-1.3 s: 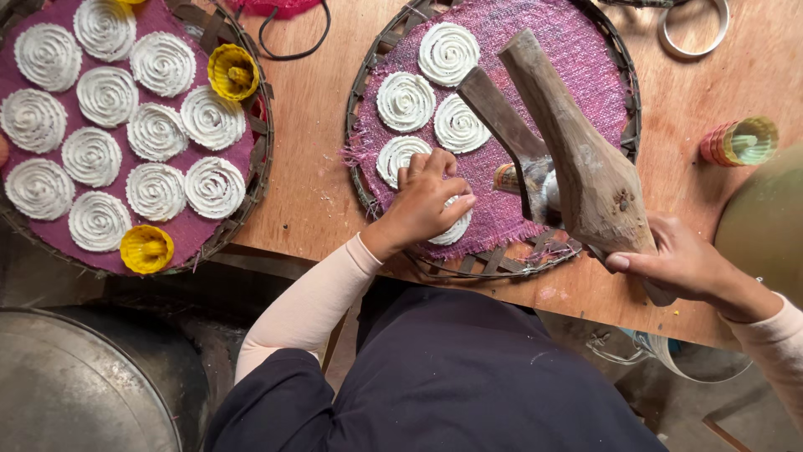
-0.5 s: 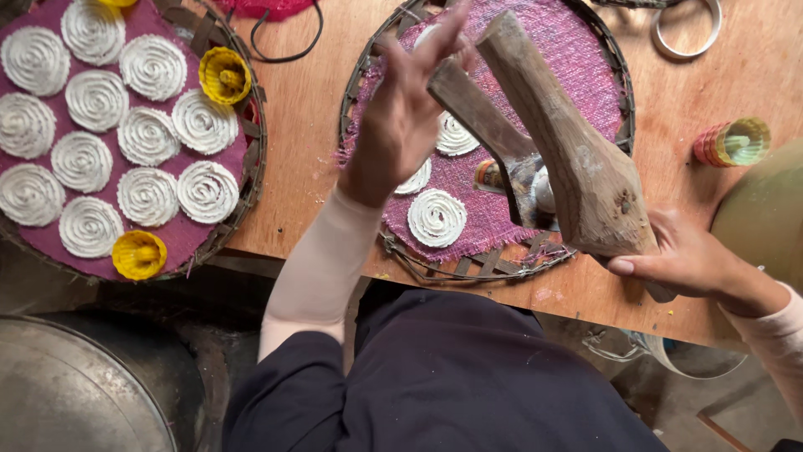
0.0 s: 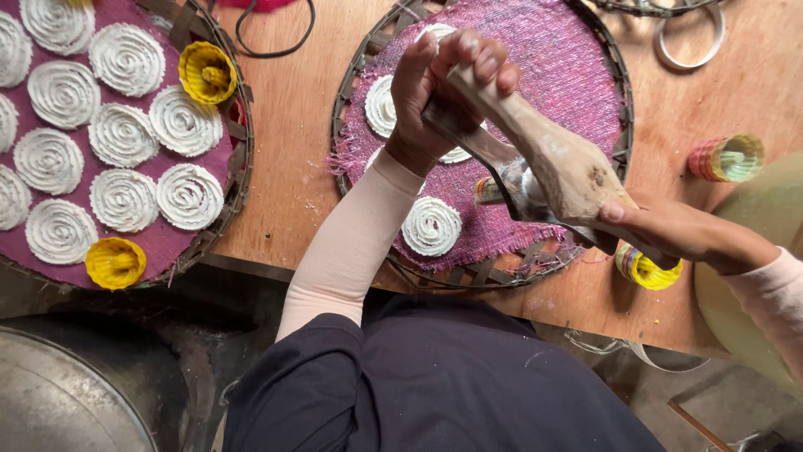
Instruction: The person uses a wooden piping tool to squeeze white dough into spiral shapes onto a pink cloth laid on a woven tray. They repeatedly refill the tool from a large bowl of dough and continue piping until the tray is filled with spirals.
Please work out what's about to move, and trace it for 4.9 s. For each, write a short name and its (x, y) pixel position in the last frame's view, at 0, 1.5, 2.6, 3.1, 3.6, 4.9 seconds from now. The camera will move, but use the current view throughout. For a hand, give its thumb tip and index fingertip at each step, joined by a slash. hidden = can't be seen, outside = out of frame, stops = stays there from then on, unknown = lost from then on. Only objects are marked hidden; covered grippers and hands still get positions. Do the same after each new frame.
wooden press handle with white plunger: (572, 169) (558, 166) (585, 180) (573, 154) (573, 152) (600, 132)
wooden press handle with dough barrel and nozzle: (517, 188) (504, 187) (531, 193) (523, 172) (525, 168) (551, 145)
left hand: (424, 38)/(464, 61) (379, 21)/(397, 67) (434, 37)/(444, 80) (423, 38)/(475, 24) (501, 138)/(496, 141) (469, 184)/(458, 187)
right hand: (611, 208)/(600, 229) (593, 220)/(609, 217) (619, 229)/(634, 231) (605, 211)/(605, 187) (603, 208)/(598, 189) (622, 194)/(619, 192)

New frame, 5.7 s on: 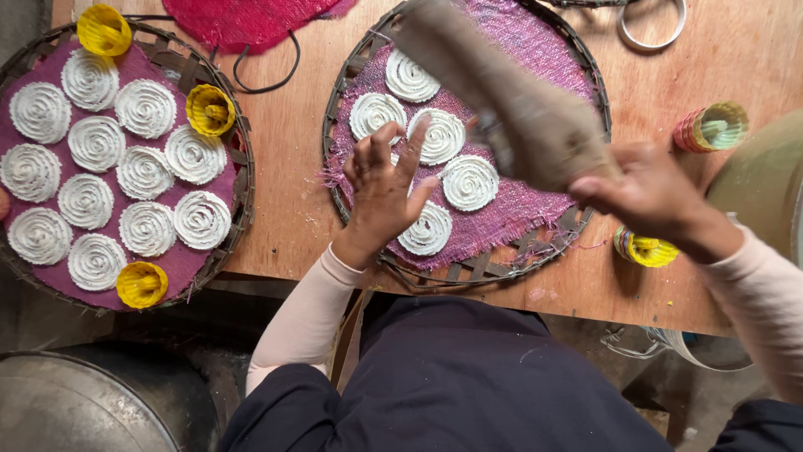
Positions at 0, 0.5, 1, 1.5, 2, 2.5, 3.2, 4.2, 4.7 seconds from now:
wooden press handle with white plunger: (542, 123) (320, 227) (310, 231) (425, 200) (703, 48) (666, 111) (623, 215) (525, 206) (519, 201)
wooden press handle with dough barrel and nozzle: (497, 141) (333, 181) (328, 187) (491, 116) (658, 42) (624, 103) (586, 204) (486, 220) (482, 216)
woven tray with frayed pink cloth, partly filled with spirals: (467, 138) (467, 138) (467, 138) (467, 138) (460, 139) (426, 160) (466, 141) stops
left hand: (438, 180)/(422, 126) (377, 201)/(327, 157) (372, 205)/(321, 169) (420, 203)/(376, 155) (354, 223)/(318, 196) (295, 214)/(283, 198) (315, 77)/(308, 48) (399, 88)/(406, 118) (380, 91)/(388, 132)
right hand: (567, 186)/(578, 191) (463, 188)/(442, 167) (448, 181)/(439, 184) (477, 275)/(455, 228) (597, 119)/(615, 115) (571, 174)/(574, 169) (543, 274)/(546, 263) (567, 220)/(564, 261) (558, 218)/(577, 252)

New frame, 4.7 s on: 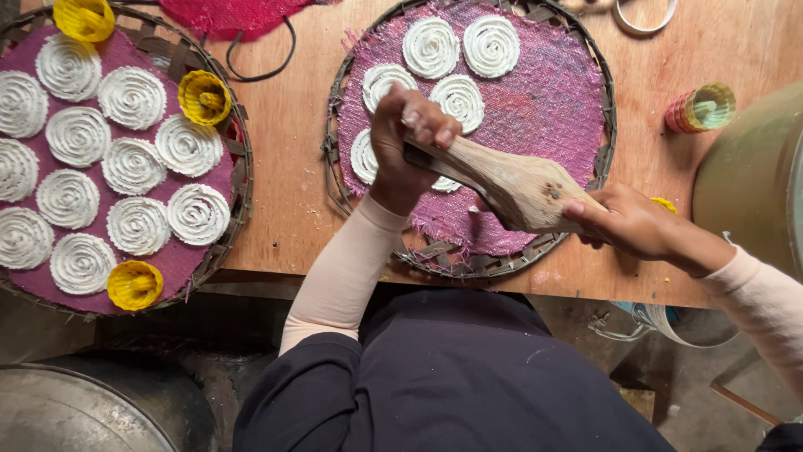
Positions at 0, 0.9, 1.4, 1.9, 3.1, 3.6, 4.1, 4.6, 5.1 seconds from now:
wooden press handle with white plunger: (533, 188) (549, 191) (554, 204) (514, 200) (553, 223) (585, 185) (585, 182) (488, 169) (634, 212)
wooden press handle with dough barrel and nozzle: (497, 206) (509, 213) (516, 223) (469, 213) (521, 233) (551, 182) (549, 174) (448, 208) (504, 254)
left hand: (394, 82)/(404, 123) (388, 80)/(393, 129) (389, 90)/(398, 144) (337, 91)/(346, 145) (511, 187)/(516, 176) (501, 198)/(500, 187) (467, 181)/(460, 190) (557, 208)/(576, 183) (516, 215)/(497, 208)
right hand: (569, 205)/(586, 238) (583, 209)/(611, 235) (586, 222)/(618, 250) (549, 219)/(562, 217) (581, 251)/(582, 255) (616, 222)/(603, 250) (618, 220)/(598, 242) (548, 232)/(598, 192) (582, 209)/(636, 213)

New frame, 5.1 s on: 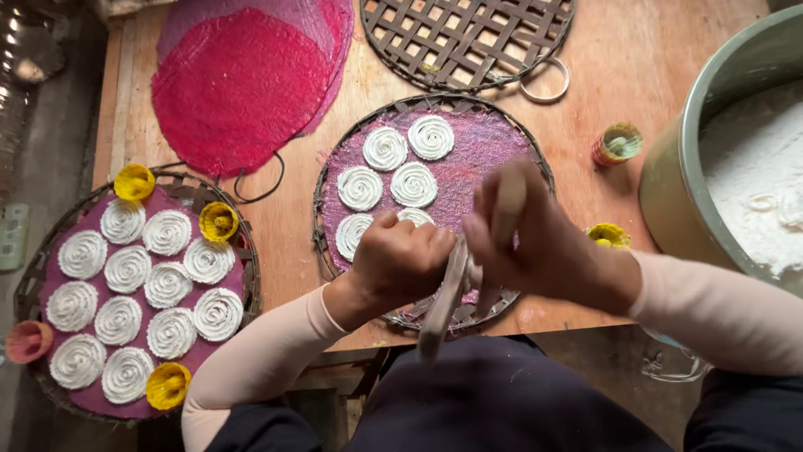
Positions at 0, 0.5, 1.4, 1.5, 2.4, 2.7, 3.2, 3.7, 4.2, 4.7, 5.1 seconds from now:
wooden press handle with white plunger: (506, 213) (671, 170) (589, 156) (586, 154) (562, 148) (565, 150) (589, 110) (542, 100) (555, 78) (582, 82) (573, 92)
wooden press handle with dough barrel and nozzle: (452, 279) (469, 286) (591, 293) (592, 286) (574, 266) (557, 274) (632, 172) (597, 174) (617, 133) (638, 144) (522, 113)
dough knife with brown handle: hidden hidden outside outside outside outside outside (781, 247) (682, 204) (707, 202) outside
left hand: (453, 246)/(436, 243) (498, 316)/(505, 265) (590, 253)/(589, 235) (580, 249)/(584, 229) (580, 236)/(576, 211) (589, 223)/(582, 204) (643, 171)/(644, 148) (619, 149)/(603, 137) (628, 153)/(624, 138) (604, 168)/(630, 158) (488, 123)/(530, 111)
right hand: (475, 221)/(501, 213) (688, 112)/(672, 95) outside outside outside (798, 162)/(781, 160) outside (680, 260)/(677, 214) (620, 232)/(645, 200) (645, 227)/(663, 202) (768, 283)/(777, 269)

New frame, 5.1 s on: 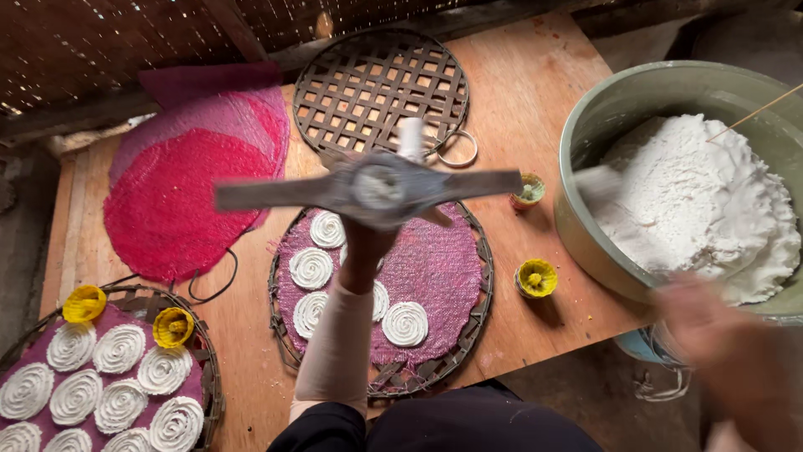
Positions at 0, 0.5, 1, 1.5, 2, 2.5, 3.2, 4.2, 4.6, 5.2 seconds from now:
wooden press handle with white plunger: (409, 169) (462, 315) (527, 249) (475, 290) (504, 219) (450, 229) (443, 233) (420, 227) (439, 234) (416, 242)
wooden press handle with dough barrel and nozzle: (376, 190) (370, 214) (409, 295) (449, 327) (446, 243) (425, 254) (416, 259) (395, 249) (414, 258) (393, 266)
dough knife with brown handle: (652, 257) (730, 273) hidden hidden hidden hidden hidden hidden hidden hidden
left hand: (350, 201)/(384, 187) (378, 241)/(410, 205) (442, 297)/(422, 270) (458, 339)/(454, 321) (342, 227)/(355, 145) (320, 192)/(343, 179) (313, 195)/(327, 197) (287, 189)/(307, 171) (306, 196)/(323, 184) (283, 205)/(299, 193)
right hand: (654, 293)/(658, 280) (507, 287)/(436, 299) (521, 300)/(520, 218) (464, 348)/(473, 261) (536, 262)/(497, 263) (513, 249)/(510, 276) (505, 254)/(528, 275) (477, 249)/(496, 259) (497, 260)/(520, 267) (473, 268)/(492, 272)

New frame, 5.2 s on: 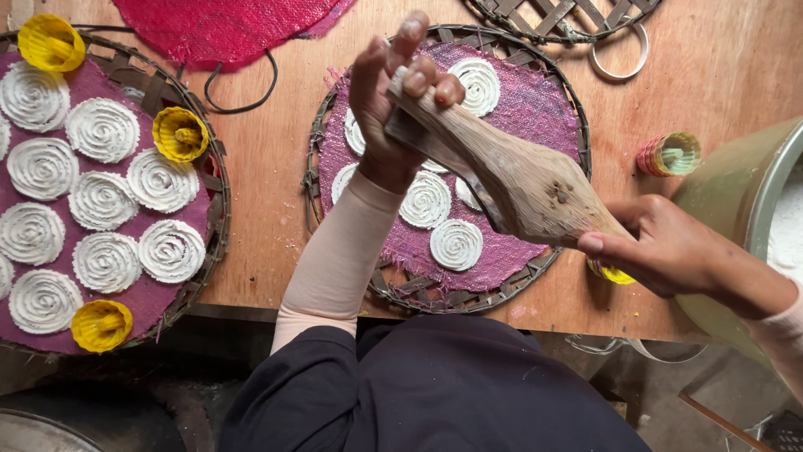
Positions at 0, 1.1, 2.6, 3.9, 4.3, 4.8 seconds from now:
wooden press handle with white plunger: (540, 188) (566, 190) (574, 130) (579, 131) (554, 116) (580, 125)
wooden press handle with dough barrel and nozzle: (492, 203) (525, 192) (529, 146) (533, 147) (511, 131) (536, 141)
left hand: (378, 45)/(409, 33) (518, 147)/(526, 151) outside/(487, 24) outside/(465, 32) outside/(429, 15) outside/(471, 29)
right hand: (579, 241)/(584, 243) (597, 248)/(588, 226) (612, 165)/(603, 205) (604, 166)/(628, 206) (582, 152)/(605, 187) (606, 162)/(627, 183)

